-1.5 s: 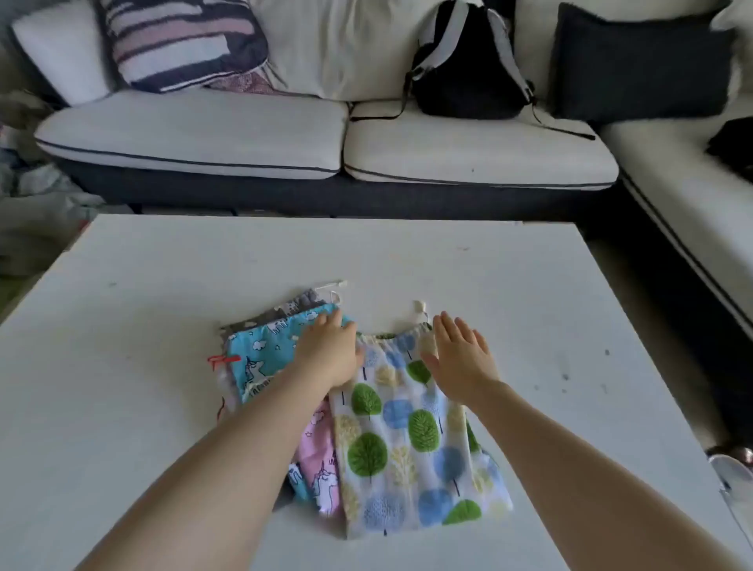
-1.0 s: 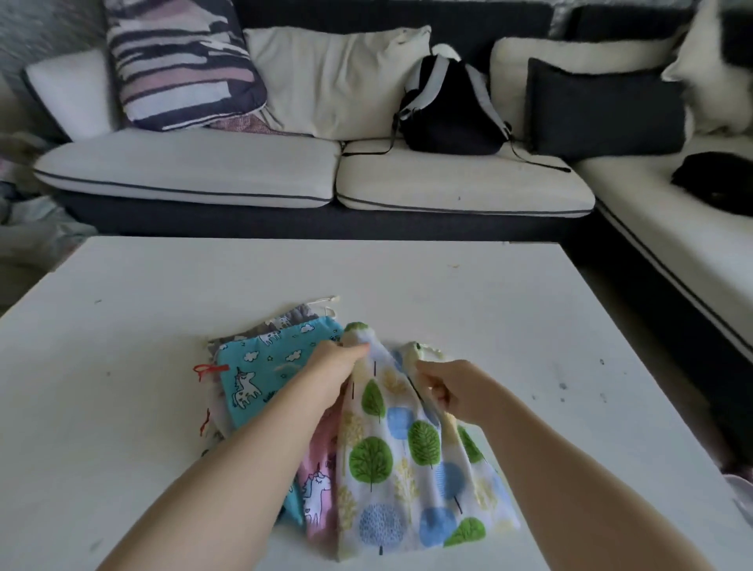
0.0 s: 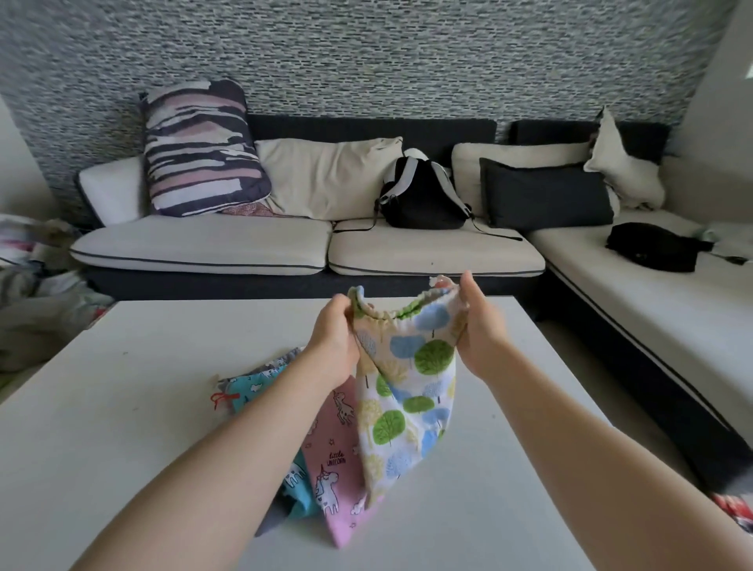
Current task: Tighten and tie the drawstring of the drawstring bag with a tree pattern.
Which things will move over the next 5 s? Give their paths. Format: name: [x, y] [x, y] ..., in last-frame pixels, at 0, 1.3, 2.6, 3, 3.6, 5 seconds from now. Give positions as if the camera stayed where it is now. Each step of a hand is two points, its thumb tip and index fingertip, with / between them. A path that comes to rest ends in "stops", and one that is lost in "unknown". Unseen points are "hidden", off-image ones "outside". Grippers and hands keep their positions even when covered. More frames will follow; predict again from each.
white tree-pattern drawstring bag: [404, 386] [408, 441] [397, 456] [395, 450] [396, 449] [413, 451]
left hand: [355, 298]/[369, 308] [346, 281]/[357, 293] [395, 347]/[414, 356] [372, 304]/[383, 335] [364, 325]/[364, 339] [336, 340]/[346, 342]
right hand: [454, 275]/[430, 289] [421, 289]/[417, 303] [367, 187]/[341, 194] [392, 337]/[375, 345] [379, 332]/[374, 346] [423, 333]/[418, 333]

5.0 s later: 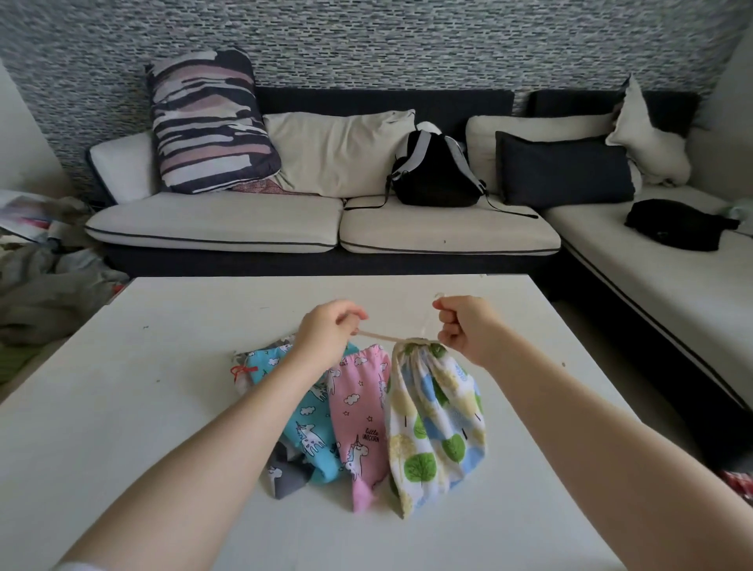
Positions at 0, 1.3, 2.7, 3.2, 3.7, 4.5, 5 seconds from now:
left hand: [354, 314]/[363, 316] [426, 323]/[438, 342] [409, 335]/[404, 362] [401, 320]/[397, 349] [401, 324]/[395, 354] [405, 322]/[394, 318] [350, 349]/[352, 368]
right hand: [440, 309]/[435, 308] [406, 298]/[423, 278] [401, 313]/[393, 300] [418, 314]/[424, 307] [402, 340]/[394, 314] [411, 326]/[416, 330] [433, 340]/[424, 333]

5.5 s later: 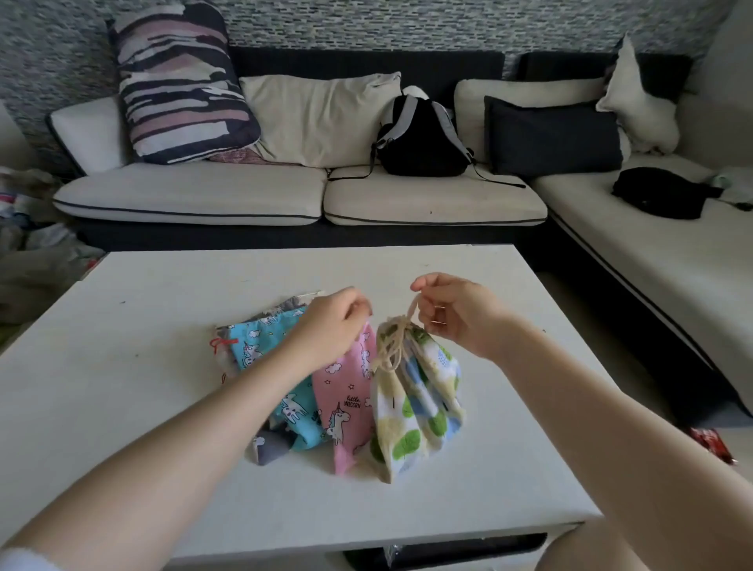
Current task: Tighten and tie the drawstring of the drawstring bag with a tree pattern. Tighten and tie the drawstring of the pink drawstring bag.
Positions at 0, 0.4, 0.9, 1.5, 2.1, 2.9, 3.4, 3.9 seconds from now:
white tree-pattern drawstring bag: [415, 394] [411, 392] [401, 381] [419, 368] [449, 363] [469, 343] stops
pink unicorn drawstring bag: [346, 394] [346, 394] [346, 394] [346, 394] [346, 394] [377, 387] [384, 348] [407, 345]
left hand: [367, 302]/[371, 316] [386, 315]/[376, 325] [357, 274]/[368, 301] [398, 242]/[420, 265] [411, 330]/[415, 320] [390, 331]/[380, 336] [388, 279]/[374, 296] [394, 306]/[397, 302]
right hand: [422, 298]/[414, 290] [418, 289]/[411, 284] [423, 287]/[423, 299] [423, 308]/[422, 291] [423, 385]/[417, 343] [386, 309]/[384, 337] [395, 259]/[382, 266] [419, 212]/[405, 223]

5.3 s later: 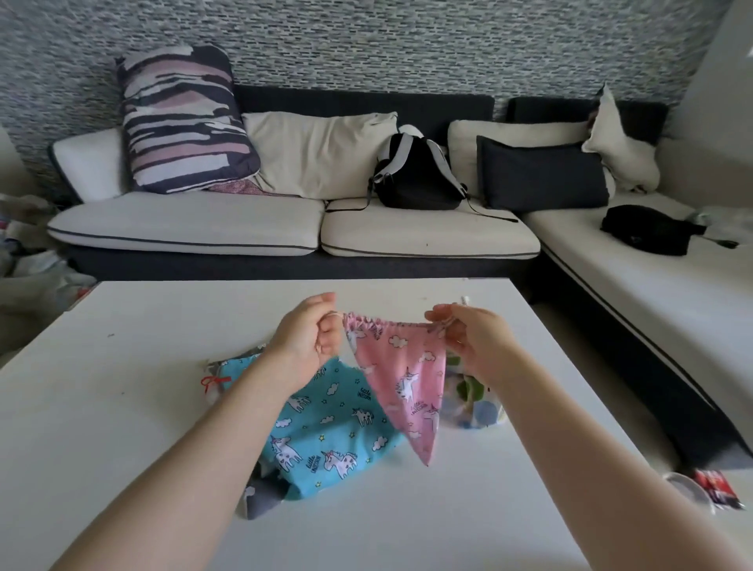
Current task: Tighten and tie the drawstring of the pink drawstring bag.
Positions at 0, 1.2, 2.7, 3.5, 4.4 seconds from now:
pink unicorn drawstring bag: [404, 374] [408, 389] [391, 443] [391, 450] [384, 441]
left hand: [336, 303]/[342, 300] [408, 255]/[411, 242] [391, 326]/[396, 352] [387, 348]/[376, 353] [348, 328]/[356, 337]
right hand: [448, 310]/[434, 313] [416, 245]/[402, 273] [394, 354]/[375, 350] [392, 325]/[373, 362] [428, 337]/[425, 332]

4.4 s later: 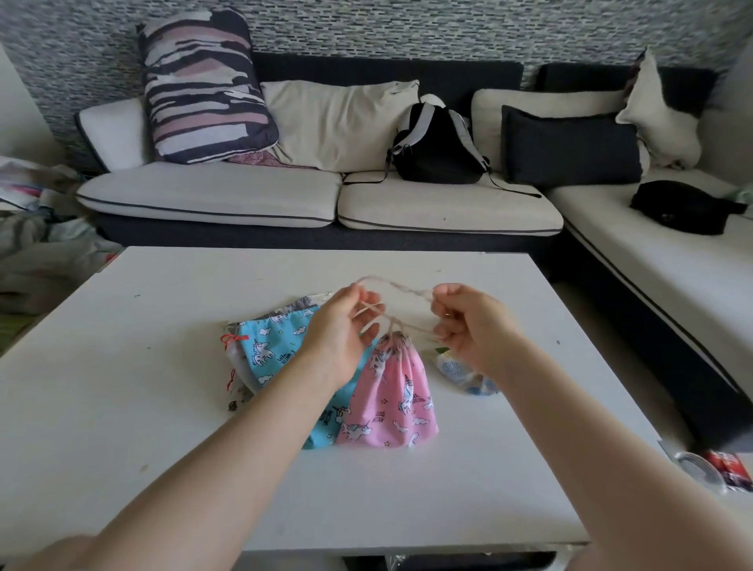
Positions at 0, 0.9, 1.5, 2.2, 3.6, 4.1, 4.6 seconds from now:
pink unicorn drawstring bag: [392, 398] [396, 406] [403, 410] [409, 412] [383, 412] stops
left hand: [360, 287]/[367, 295] [362, 337]/[356, 353] [426, 319]/[437, 338] [422, 323]/[420, 347] [390, 326]/[377, 352] [387, 327]/[398, 350] [388, 338]/[380, 361]
right hand: [439, 299]/[436, 293] [437, 323]/[429, 340] [420, 312]/[422, 335] [410, 309]/[415, 283] [385, 313]/[360, 308] [384, 345]/[375, 318] [411, 335]/[398, 338]

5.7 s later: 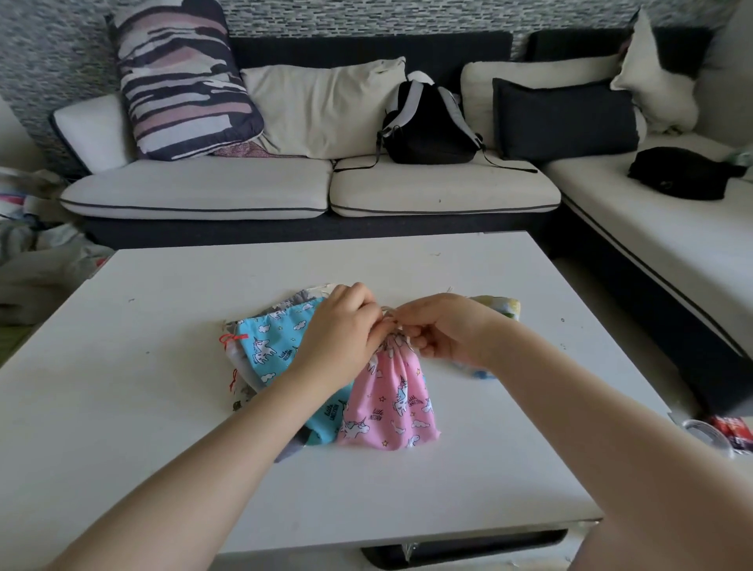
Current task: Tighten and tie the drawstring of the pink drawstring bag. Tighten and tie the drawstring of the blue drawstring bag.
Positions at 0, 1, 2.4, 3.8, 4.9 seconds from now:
pink unicorn drawstring bag: [391, 398] [385, 391] [461, 317] [441, 319] [441, 319]
blue unicorn drawstring bag: [294, 359] [294, 359] [294, 359] [332, 364] [409, 404]
left hand: [387, 317]/[368, 329] [360, 294]/[386, 295] [449, 358]/[450, 340] [333, 357]/[330, 361] [418, 314]/[403, 333]
right hand: [393, 323]/[396, 327] [418, 325]/[411, 319] [453, 366]/[462, 330] [397, 362]/[381, 365] [454, 299]/[426, 267]

